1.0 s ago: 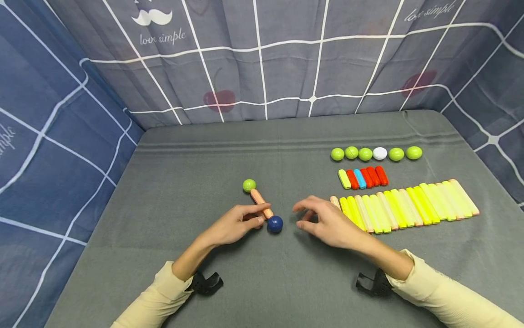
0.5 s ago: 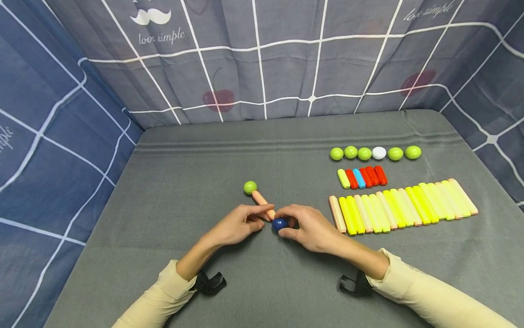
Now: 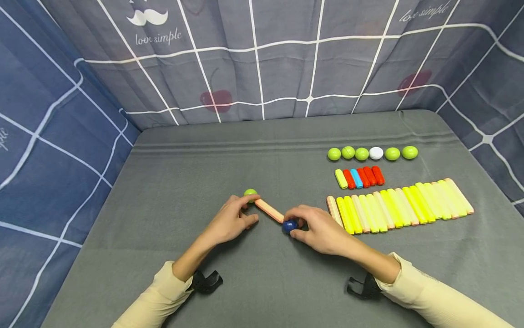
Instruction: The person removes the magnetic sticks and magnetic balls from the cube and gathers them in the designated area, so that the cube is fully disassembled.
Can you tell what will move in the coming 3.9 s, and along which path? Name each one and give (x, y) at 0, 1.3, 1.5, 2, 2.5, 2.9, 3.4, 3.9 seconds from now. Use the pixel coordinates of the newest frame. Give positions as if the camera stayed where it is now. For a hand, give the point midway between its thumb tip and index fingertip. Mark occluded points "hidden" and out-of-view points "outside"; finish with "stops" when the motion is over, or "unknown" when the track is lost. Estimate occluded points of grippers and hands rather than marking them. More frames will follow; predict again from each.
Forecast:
dark blue magnetic ball: (290, 226) (308, 197) (316, 167) (321, 157) (321, 158) (313, 143) stops
long peach magnetic stick: (269, 210) (276, 218) (276, 218) (276, 218) (276, 218) (276, 218) (276, 218) (273, 221)
green magnetic ball: (251, 195) (252, 211) stops
right hand: (285, 231) (303, 198) (313, 169) (320, 154) (319, 154) (305, 171) (297, 186) (273, 226)

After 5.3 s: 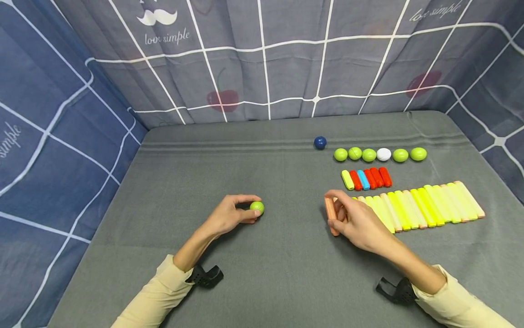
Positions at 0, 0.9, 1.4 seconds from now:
green magnetic ball: (257, 208) (257, 208) (288, 175)
left hand: (258, 210) (259, 210) (285, 179)

